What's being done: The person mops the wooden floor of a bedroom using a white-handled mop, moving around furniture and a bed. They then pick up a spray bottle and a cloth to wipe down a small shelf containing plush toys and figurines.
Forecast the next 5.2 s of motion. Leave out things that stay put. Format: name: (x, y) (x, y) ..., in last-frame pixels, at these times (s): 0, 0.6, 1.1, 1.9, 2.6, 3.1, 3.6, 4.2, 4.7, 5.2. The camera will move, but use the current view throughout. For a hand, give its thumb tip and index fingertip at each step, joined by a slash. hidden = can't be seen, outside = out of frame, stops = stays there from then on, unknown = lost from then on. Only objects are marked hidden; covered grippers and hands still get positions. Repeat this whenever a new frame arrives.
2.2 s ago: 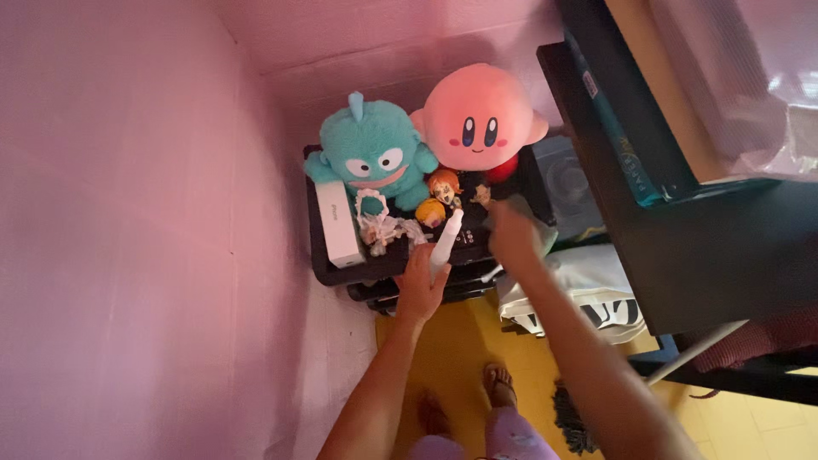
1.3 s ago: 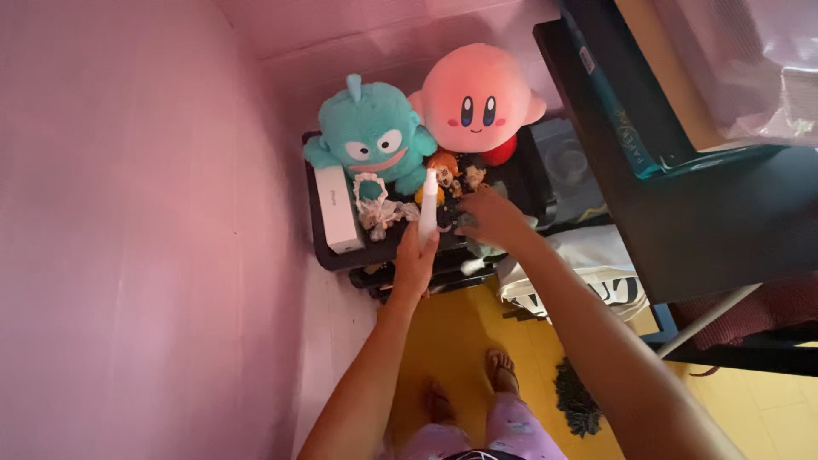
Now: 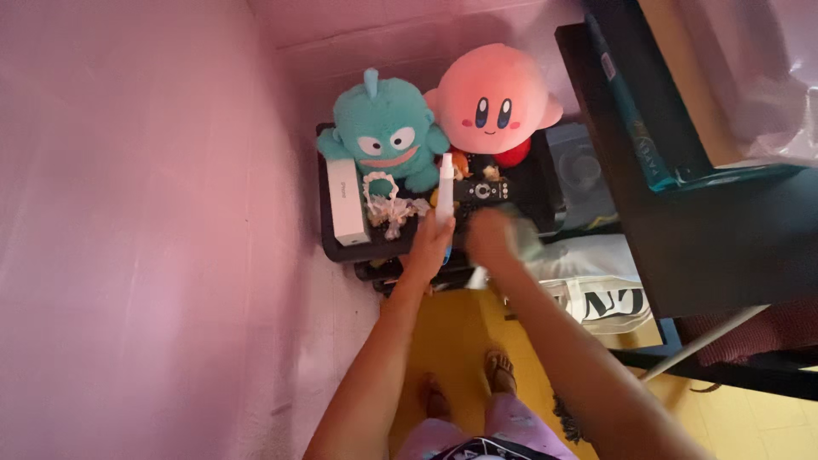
white spray bottle with blue end: (445, 204) (439, 205) (452, 206) (757, 255) (720, 258) stops
green cleaning cloth: (519, 235) (525, 235) (498, 249) (778, 288) (782, 297) stops
orange-haired figurine: (460, 166) (460, 166) (460, 166) (460, 166) (460, 166) (454, 214) (470, 234) stops
black-haired figurine: (488, 169) (488, 169) (488, 169) (488, 169) (488, 169) (483, 218) (484, 232) (495, 236) stops
left hand: (450, 217)/(444, 213) (448, 220)/(441, 216) (460, 221)/(445, 203) (688, 270)/(694, 250) (546, 225)/(559, 206) (458, 222)/(450, 195) (475, 247)/(469, 211) (473, 245)/(459, 212) (474, 246)/(461, 212) (463, 238)/(453, 217)
right hand: (472, 231)/(477, 230) (478, 220)/(486, 222) (494, 227)/(489, 211) (761, 287)/(802, 265) (592, 256)/(588, 232) (492, 233)/(495, 216) (485, 229)/(493, 226) (490, 247)/(511, 236) (481, 240)/(503, 231) (481, 244)/(508, 235)

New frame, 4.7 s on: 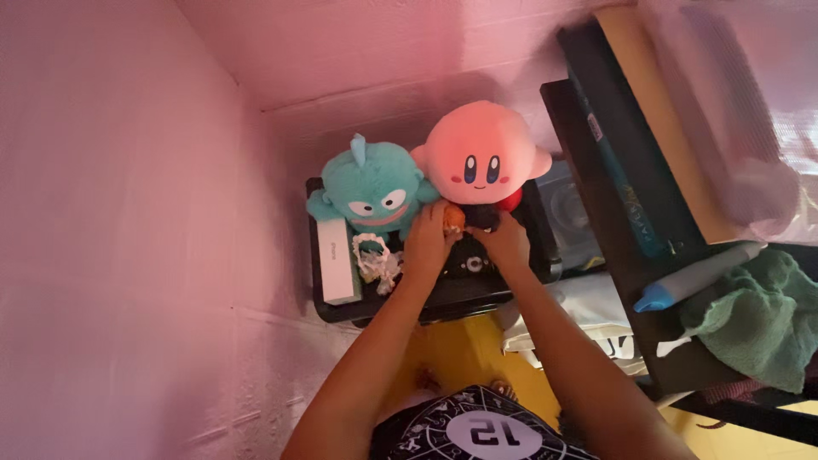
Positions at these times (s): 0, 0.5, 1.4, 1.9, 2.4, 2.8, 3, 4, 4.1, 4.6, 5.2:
orange-haired figurine: (454, 220) (455, 220) (466, 235) (465, 225) (469, 231) (467, 226) (449, 218) stops
yellow-haired figurine: hidden hidden (444, 231) (453, 235) (451, 228) (450, 227) (434, 219) (427, 228) stops
teal fish plush toy: (372, 188) (372, 188) (372, 188) (372, 188) (372, 188) (372, 188) (372, 188) (342, 197) (348, 197) (361, 188) (370, 178)
pink Kirby plush toy: (479, 153) (479, 153) (479, 153) (479, 153) (479, 153) (479, 153) (479, 153) (479, 153) (449, 145) (463, 147) (501, 119)
left hand: (459, 238)/(445, 203) (450, 228)/(439, 207) (458, 247)/(439, 218) (449, 244)/(441, 220) (459, 242)/(437, 216) (450, 238)/(433, 211) (416, 214)/(419, 206) (367, 211)/(308, 158) (377, 209)/(315, 148) (380, 196)/(338, 157) (385, 192)/(327, 156)
right hand: (469, 230)/(492, 220) (468, 235)/(496, 224) (462, 247)/(458, 224) (470, 238)/(460, 228) (466, 226)/(457, 218) (473, 225)/(459, 213) (436, 249)/(432, 232) (414, 197)/(416, 186) (418, 166)/(421, 140) (447, 186)/(435, 131) (433, 194)/(438, 134)

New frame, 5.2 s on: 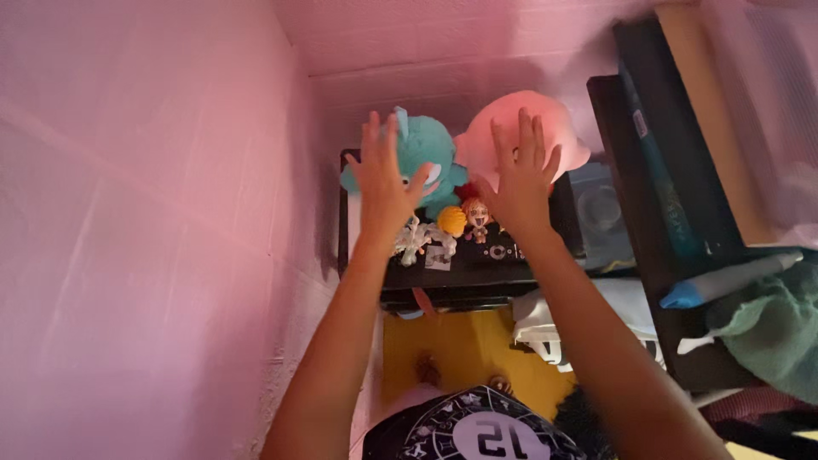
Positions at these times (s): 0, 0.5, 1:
white spray bottle with blue end: (729, 280) (729, 280) (790, 264)
green cleaning cloth: (773, 326) (773, 326) (808, 312)
left hand: (432, 167)/(391, 118) (598, 227)/(602, 172) (756, 270)/(771, 244)
right hand: (474, 179)/(497, 123) (591, 236)/(606, 200) (754, 290)/outside

